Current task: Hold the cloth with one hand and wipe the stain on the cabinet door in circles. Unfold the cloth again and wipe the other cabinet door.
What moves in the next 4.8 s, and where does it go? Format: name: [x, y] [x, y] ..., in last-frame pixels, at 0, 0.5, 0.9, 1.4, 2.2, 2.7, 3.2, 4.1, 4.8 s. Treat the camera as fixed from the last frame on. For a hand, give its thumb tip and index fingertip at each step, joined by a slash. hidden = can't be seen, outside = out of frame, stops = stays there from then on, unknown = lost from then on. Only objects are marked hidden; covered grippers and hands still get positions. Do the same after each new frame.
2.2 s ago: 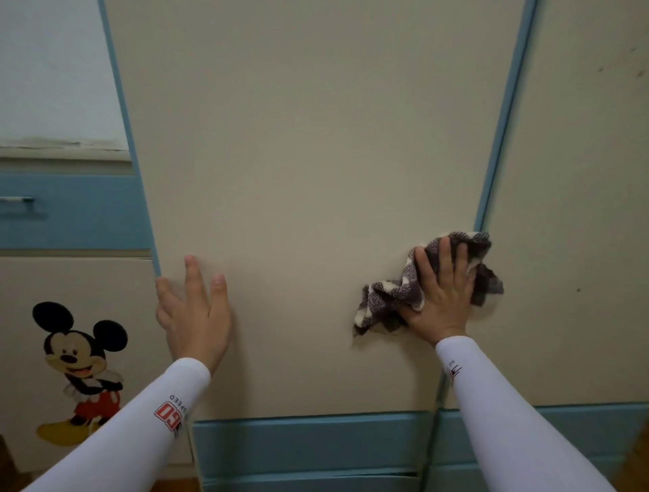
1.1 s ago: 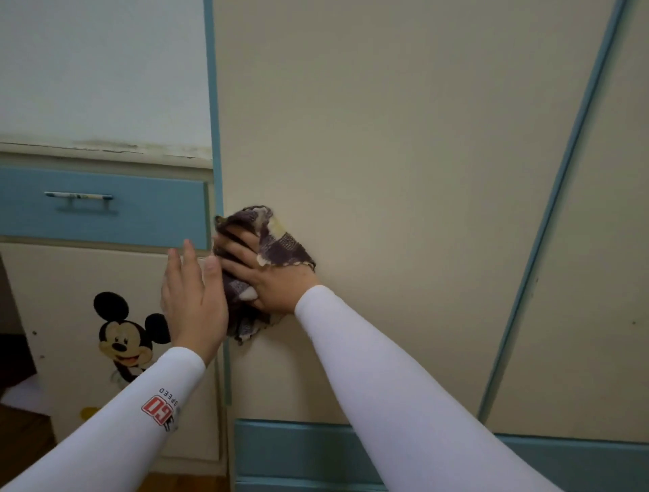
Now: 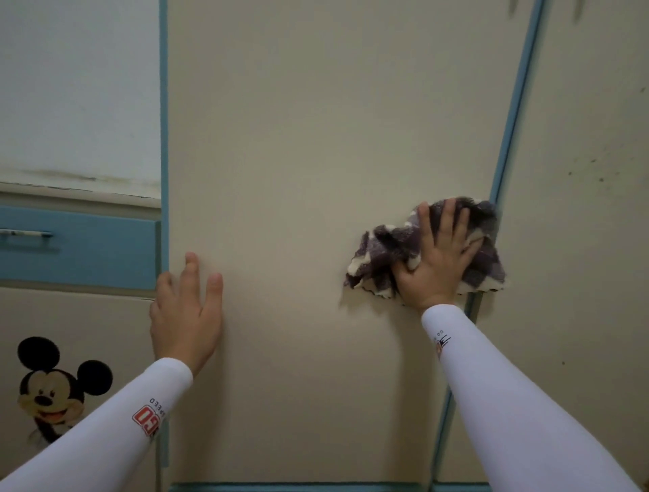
purple and cream checkered cloth: [428, 252] [253, 199] [209, 169] [379, 135] [296, 88] outside outside outside outside
left hand: [216, 273]/[191, 251] [190, 258]/[159, 235] [187, 247]/[140, 216] [266, 222]/[246, 166] [267, 192]/[247, 183] outside outside outside outside
right hand: [387, 252]/[421, 203] [218, 217]/[216, 154] [180, 187]/[158, 139] [351, 136]/[365, 78] [253, 94]/[253, 19] outside outside outside outside

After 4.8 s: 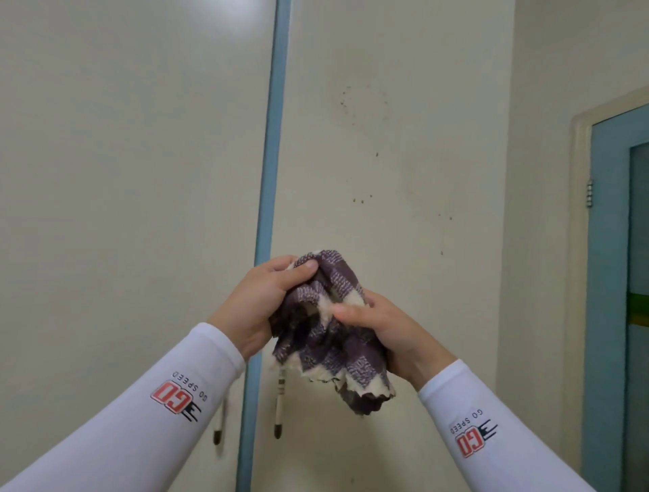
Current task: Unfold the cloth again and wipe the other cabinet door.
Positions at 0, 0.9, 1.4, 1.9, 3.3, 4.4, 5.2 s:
purple and cream checkered cloth: [328, 327] [367, 327] [364, 285] [361, 281] [362, 52] [361, 50] [360, 80]
left hand: [318, 266]/[323, 272] [315, 284]/[319, 277] [281, 246]/[294, 249] [357, 272]/[304, 256] [373, 47]/[351, 1] [375, 55]/[348, 2] [371, 80]/[346, 25]
right hand: [320, 315]/[307, 295] [428, 312]/[436, 296] [426, 257]/[411, 254] [385, 274]/[403, 251] [374, 46]/[387, 16] [374, 47]/[386, 16] [374, 75]/[383, 48]

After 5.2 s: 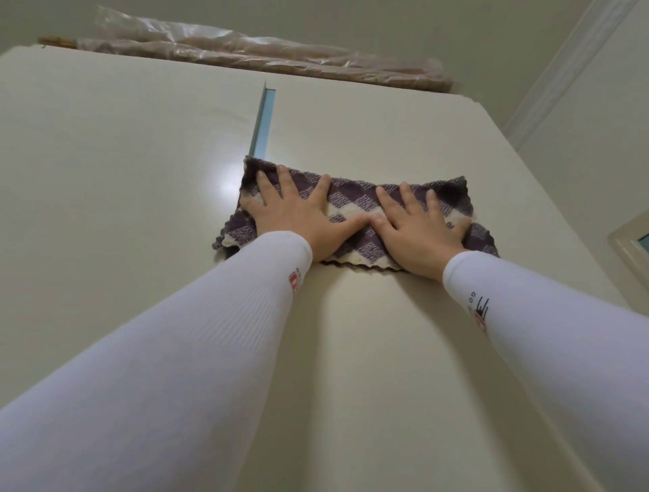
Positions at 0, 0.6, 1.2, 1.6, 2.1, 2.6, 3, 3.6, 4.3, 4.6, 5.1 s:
purple and cream checkered cloth: [355, 219] [361, 163] [469, 172] [458, 168] [356, 197] [363, 227] [452, 232] [485, 263] [537, 387] [554, 450] [526, 468]
left hand: [369, 213]/[327, 169] [374, 156]/[338, 128] [485, 165]/[451, 136] [468, 159]/[431, 131] [357, 188]/[315, 154] [365, 218]/[320, 176] [471, 223]/[415, 179] [515, 251]/[440, 203] [574, 376]/[473, 289] [611, 444]/[485, 335] [573, 468]/[464, 342]
right hand: [372, 209]/[377, 184] [375, 155]/[380, 137] [491, 169]/[494, 149] [477, 163]/[480, 142] [378, 190]/[379, 160] [388, 224]/[390, 189] [484, 235]/[481, 200] [523, 265]/[515, 225] [602, 409]/[585, 334] [622, 465]/[590, 383] outside/[563, 402]

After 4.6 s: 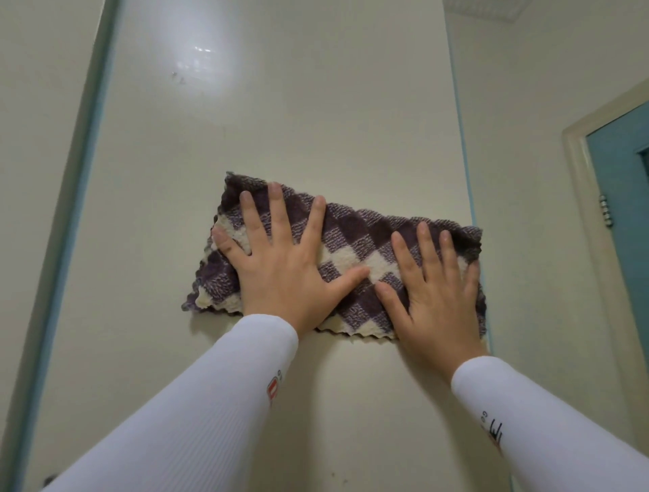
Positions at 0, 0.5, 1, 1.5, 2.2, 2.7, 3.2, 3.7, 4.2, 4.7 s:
purple and cream checkered cloth: [343, 268] [319, 278] [243, 252] [242, 386] [309, 360] [353, 345] outside outside outside outside
left hand: [370, 260]/[317, 188] [338, 273]/[293, 192] [252, 246]/[198, 170] [259, 380]/[201, 307] [331, 355]/[258, 279] [367, 344]/[299, 273] outside/[332, 408] outside/[254, 453] outside/[176, 474] outside
right hand: [381, 276]/[396, 230] [358, 293]/[373, 242] [284, 262]/[298, 210] [294, 382]/[301, 317] [362, 358]/[357, 301] [400, 347]/[398, 292] outside/[434, 440] outside/[361, 463] outside/[286, 485] outside

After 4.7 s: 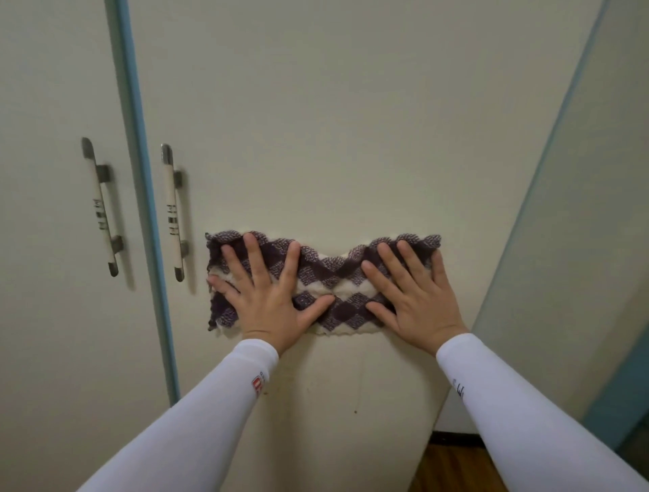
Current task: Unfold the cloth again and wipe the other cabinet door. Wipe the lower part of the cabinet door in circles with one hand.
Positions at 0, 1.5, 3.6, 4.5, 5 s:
purple and cream checkered cloth: [328, 289] [346, 325] [249, 331] [428, 376] [346, 407]
left hand: [332, 292]/[290, 235] [338, 321]/[318, 280] [182, 353]/[172, 313] [201, 343]/[176, 313] [161, 382]/[167, 345]
right hand: [366, 295]/[364, 254] [364, 340]/[372, 297] [212, 352]/[196, 315] [386, 378]/[398, 336] [309, 401]/[334, 363]

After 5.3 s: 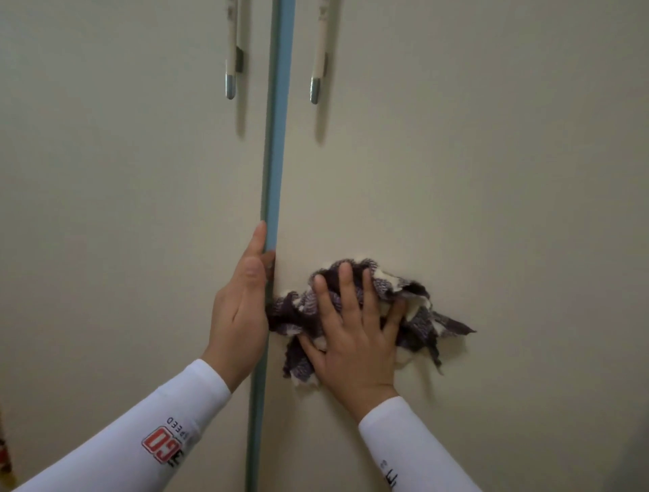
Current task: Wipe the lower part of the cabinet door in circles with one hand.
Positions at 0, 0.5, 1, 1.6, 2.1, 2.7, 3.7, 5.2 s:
purple and cream checkered cloth: [357, 320] [315, 296] [352, 359] [554, 426] [520, 460] [320, 404] outside outside
left hand: [256, 260]/[268, 220] [249, 220]/[270, 207] [323, 313]/[292, 267] [343, 310]/[305, 267] [343, 315]/[307, 269] [328, 357]/[295, 307] [327, 435]/[291, 390] [296, 483]/[266, 432]
right hand: [302, 323]/[322, 270] [269, 318]/[273, 265] [301, 375]/[308, 322] [498, 410]/[524, 358] [469, 427]/[515, 392] [271, 415]/[287, 363] outside/[503, 462] outside/[276, 489]

